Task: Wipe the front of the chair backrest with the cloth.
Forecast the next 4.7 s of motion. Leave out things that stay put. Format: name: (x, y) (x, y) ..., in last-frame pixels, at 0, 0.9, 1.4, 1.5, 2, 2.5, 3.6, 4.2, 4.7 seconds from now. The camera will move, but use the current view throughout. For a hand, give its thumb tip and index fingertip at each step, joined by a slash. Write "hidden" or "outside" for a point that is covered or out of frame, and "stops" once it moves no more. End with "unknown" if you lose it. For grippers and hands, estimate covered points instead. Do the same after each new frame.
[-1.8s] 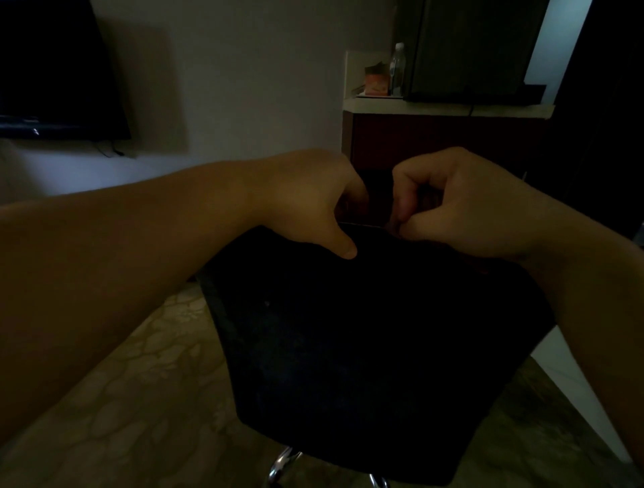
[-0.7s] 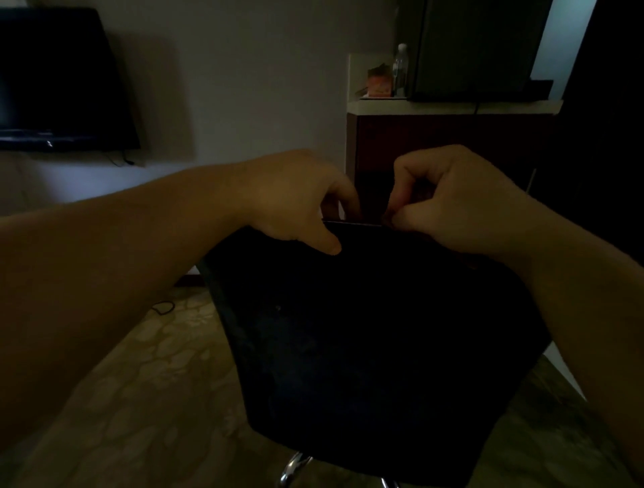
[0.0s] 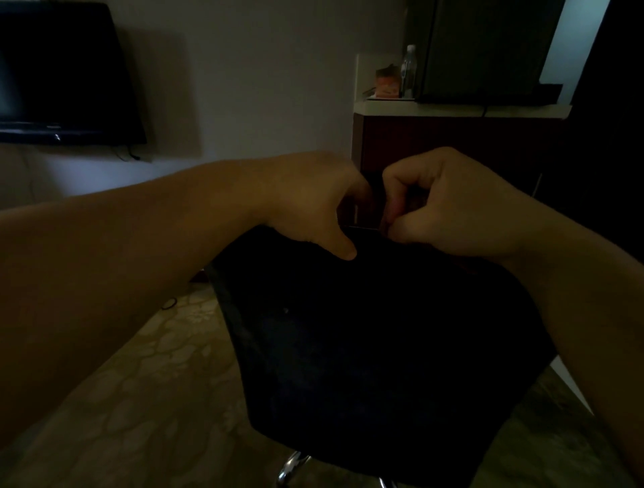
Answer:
small purple cloth: (396, 221) (396, 212) (388, 212) (389, 220) (389, 218) (384, 212) (372, 224) (377, 221) (369, 218)
left hand: (359, 252)/(364, 221) (350, 248)/(368, 212) (356, 251)/(368, 214) (353, 255)/(357, 223) (343, 248)/(360, 212) (324, 248)/(336, 224) (340, 256)/(346, 224) (338, 259)/(357, 212) (306, 258)/(332, 215)
right hand: (383, 232)/(389, 227) (389, 223)/(394, 218) (379, 222)/(386, 217) (379, 234)/(385, 229) (386, 230)/(393, 225) (375, 222)/(379, 218) (366, 238)/(370, 235) (371, 232)/(375, 225) (362, 231)/(367, 229)

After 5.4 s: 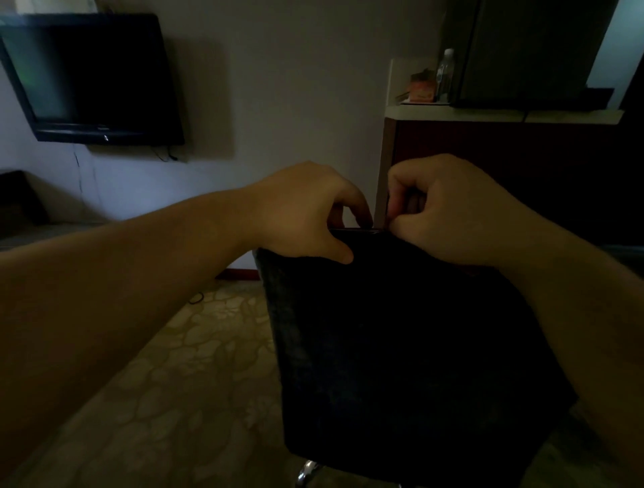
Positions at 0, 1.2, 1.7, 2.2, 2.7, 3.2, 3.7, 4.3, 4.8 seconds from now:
black swivel office chair: (411, 354) (428, 358) (424, 356) (426, 358) (430, 358) (434, 361) (434, 363) (433, 366) (436, 372)
small purple cloth: (406, 209) (437, 218) (428, 221) (423, 220) (424, 220) (426, 219) (425, 226) (417, 243) (407, 251)
left hand: (357, 256)/(376, 220) (349, 269)/(369, 224) (353, 267)/(370, 226) (362, 271)/(378, 228) (372, 273)/(395, 214) (349, 275)/(381, 185) (344, 282)/(348, 195) (355, 291)/(351, 205) (364, 293)/(359, 211)
right hand: (389, 227)/(394, 225) (436, 217)/(429, 216) (432, 230)/(411, 229) (425, 231)/(406, 221) (418, 237)/(406, 230) (425, 234)/(410, 228) (417, 235)/(416, 231) (408, 256)/(408, 256) (398, 261)/(392, 260)

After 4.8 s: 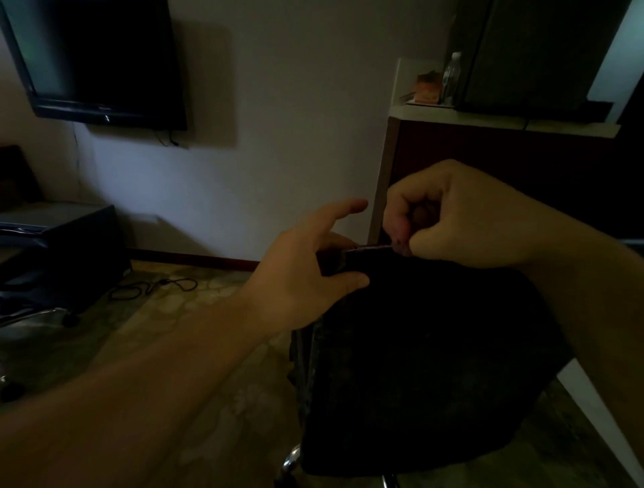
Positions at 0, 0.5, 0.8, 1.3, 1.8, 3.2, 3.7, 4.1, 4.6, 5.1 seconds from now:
black swivel office chair: (428, 354) (426, 356) (425, 355) (428, 351) (432, 353) (464, 354) (466, 359) (455, 360) (449, 363) (470, 358)
small purple cloth: (409, 237) (405, 243) (401, 239) (390, 242) (373, 266) (417, 354) (440, 340) (395, 432) (434, 435) (571, 391)
left hand: (364, 278)/(364, 199) (375, 282)/(368, 204) (362, 288)/(364, 202) (355, 299)/(344, 232) (378, 298)/(363, 255) (352, 411)/(376, 375) (365, 420)/(377, 382) (366, 426)/(382, 384) (399, 424)/(425, 396) (463, 417)/(467, 392)
right hand: (399, 247)/(394, 245) (395, 255)/(390, 254) (396, 253)/(390, 250) (382, 257)/(375, 256) (370, 276)/(355, 277) (417, 364)/(428, 351) (433, 344)/(452, 331) (385, 428)/(395, 431) (420, 431)/(437, 435) (555, 383)/(579, 392)

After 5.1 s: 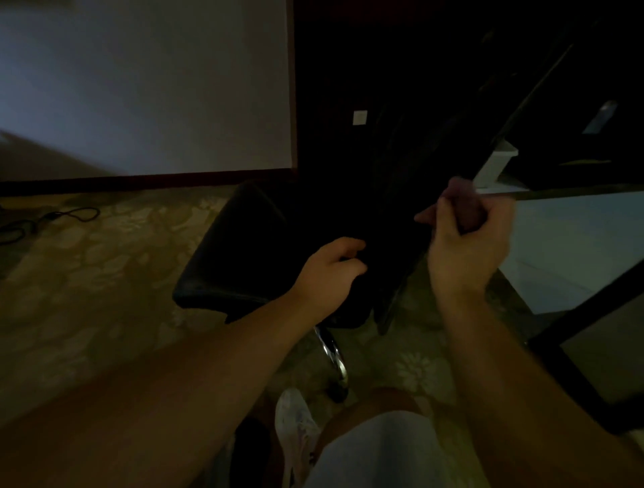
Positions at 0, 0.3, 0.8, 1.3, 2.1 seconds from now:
black swivel office chair: (367, 201) (353, 208) (345, 219) (325, 211) (298, 220)
small purple cloth: (459, 203) (399, 300) (368, 274) (354, 264) (240, 241)
left hand: (361, 262)/(367, 238) (351, 284)/(354, 262) (313, 294)/(305, 274) (350, 302)/(344, 291) (260, 286)/(267, 276)
right hand: (445, 200)/(466, 201) (391, 304)/(398, 303) (364, 280)/(366, 269) (354, 269)/(362, 249) (243, 254)/(233, 249)

